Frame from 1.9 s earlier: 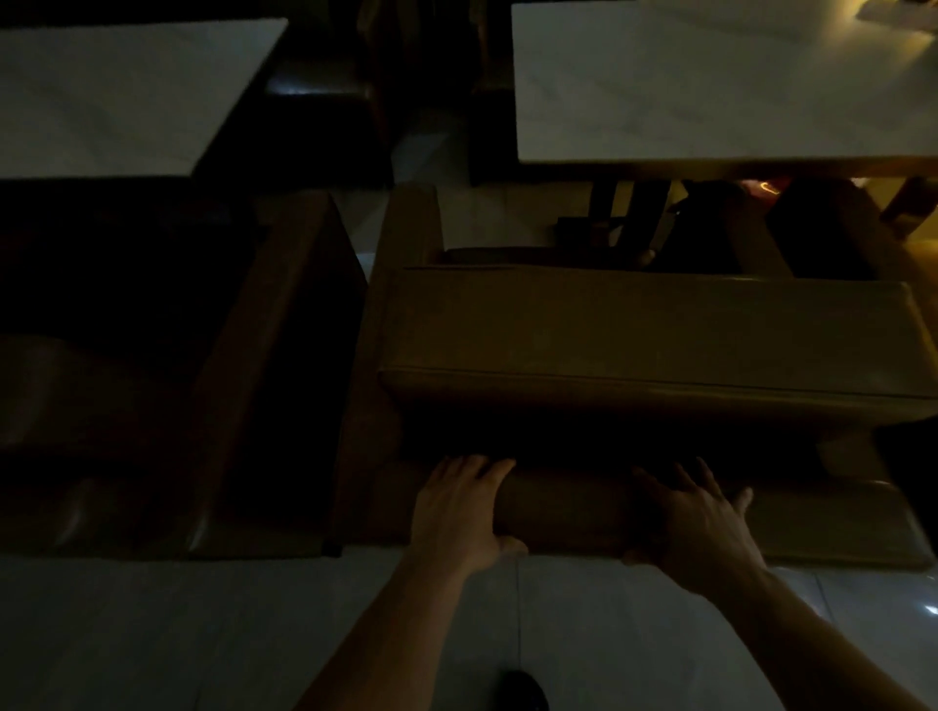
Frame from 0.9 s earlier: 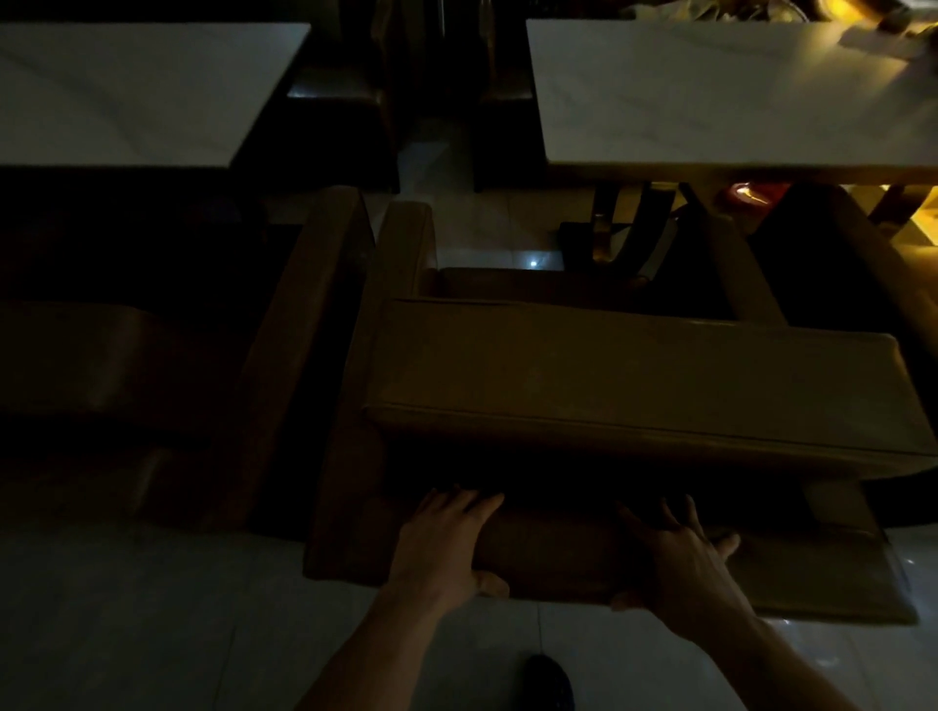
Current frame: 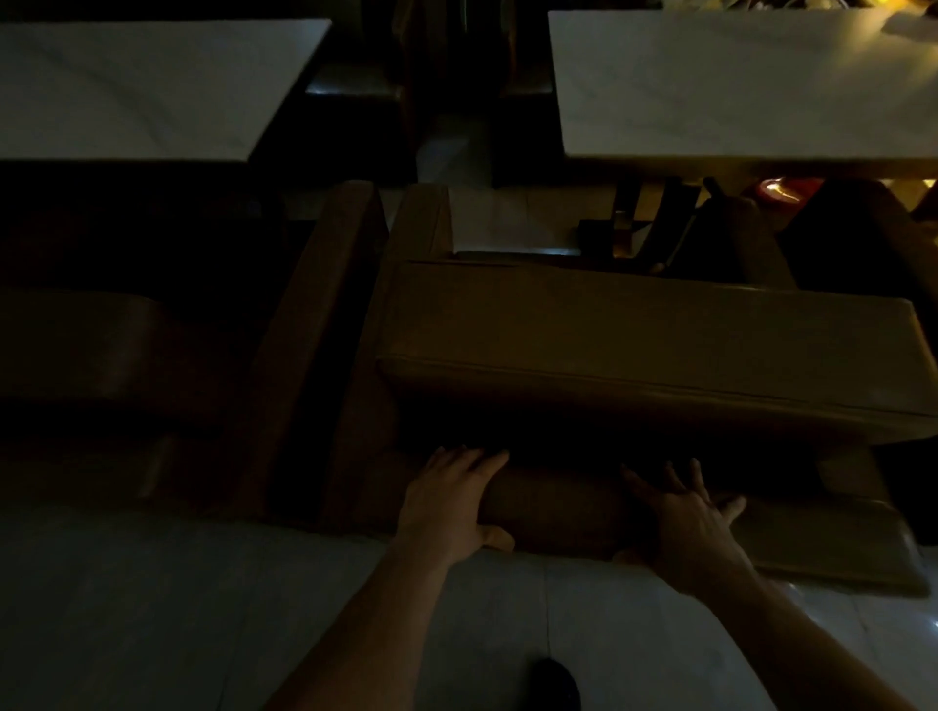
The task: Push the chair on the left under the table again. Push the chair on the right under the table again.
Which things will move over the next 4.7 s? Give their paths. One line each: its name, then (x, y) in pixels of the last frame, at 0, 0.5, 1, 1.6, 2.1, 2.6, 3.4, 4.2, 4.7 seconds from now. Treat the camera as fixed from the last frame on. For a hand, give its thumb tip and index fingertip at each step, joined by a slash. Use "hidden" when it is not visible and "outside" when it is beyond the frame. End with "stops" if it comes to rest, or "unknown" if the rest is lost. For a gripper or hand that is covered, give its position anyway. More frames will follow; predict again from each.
brown leather armchair: (630, 374) (631, 379) (609, 371) (575, 367) stops
left hand: (516, 532)/(508, 439) (518, 536)/(507, 442) (518, 535)/(506, 440) (533, 598)/(503, 477) outside/(659, 606) unknown
right hand: (613, 548)/(624, 453) (610, 549)/(622, 452) (609, 549)/(626, 454) (629, 597)/(653, 491) outside unknown

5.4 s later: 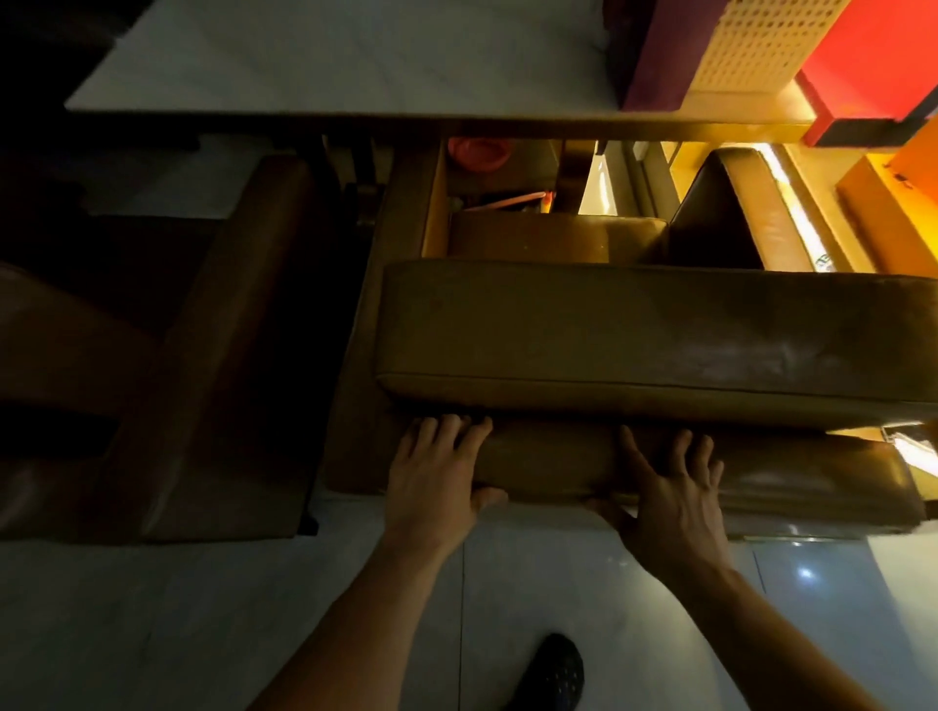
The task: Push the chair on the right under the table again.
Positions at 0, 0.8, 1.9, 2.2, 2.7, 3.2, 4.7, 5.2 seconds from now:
brown leather armchair: (630, 344) (579, 410) (568, 359) (565, 361) (564, 350) (558, 346) (550, 372) (575, 369)
left hand: (509, 487)/(486, 417) (396, 644)/(373, 551) (400, 555)/(378, 474) (401, 556)/(379, 473) (401, 526)/(383, 450) (400, 530)/(382, 452) (393, 535)/(374, 450) (176, 558)/(166, 474)
right hand: (589, 495)/(627, 425) (490, 635)/(538, 553) (488, 566)/(531, 479) (497, 563)/(530, 482) (496, 530)/(526, 454) (497, 527)/(528, 452) (495, 529)/(535, 450) (285, 568)/(341, 472)

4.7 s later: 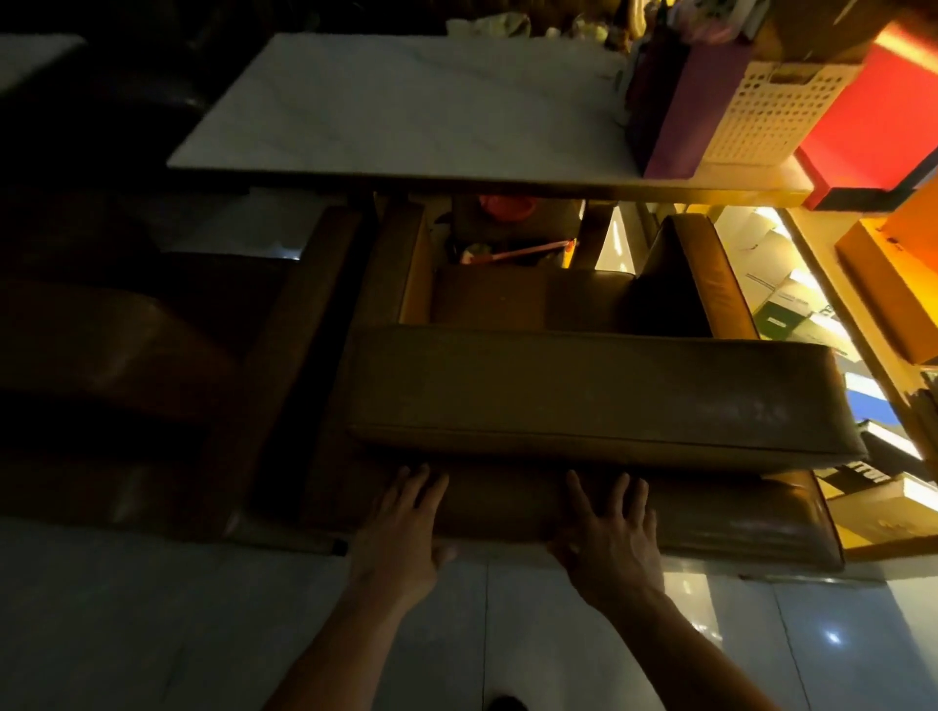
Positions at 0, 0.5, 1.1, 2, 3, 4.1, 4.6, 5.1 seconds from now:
brown leather armchair: (139, 381) (139, 381) (139, 381) outside outside outside outside outside
brown leather armchair: (579, 403) (603, 401) stops
left hand: (458, 535)/(443, 461) (294, 540)/(281, 472) outside outside outside outside outside outside
right hand: (546, 533)/(579, 466) (380, 553)/(421, 477) (24, 579)/(72, 506) (56, 528)/(86, 476) (79, 523)/(89, 461) (89, 513)/(99, 451) (91, 508)/(92, 448) outside

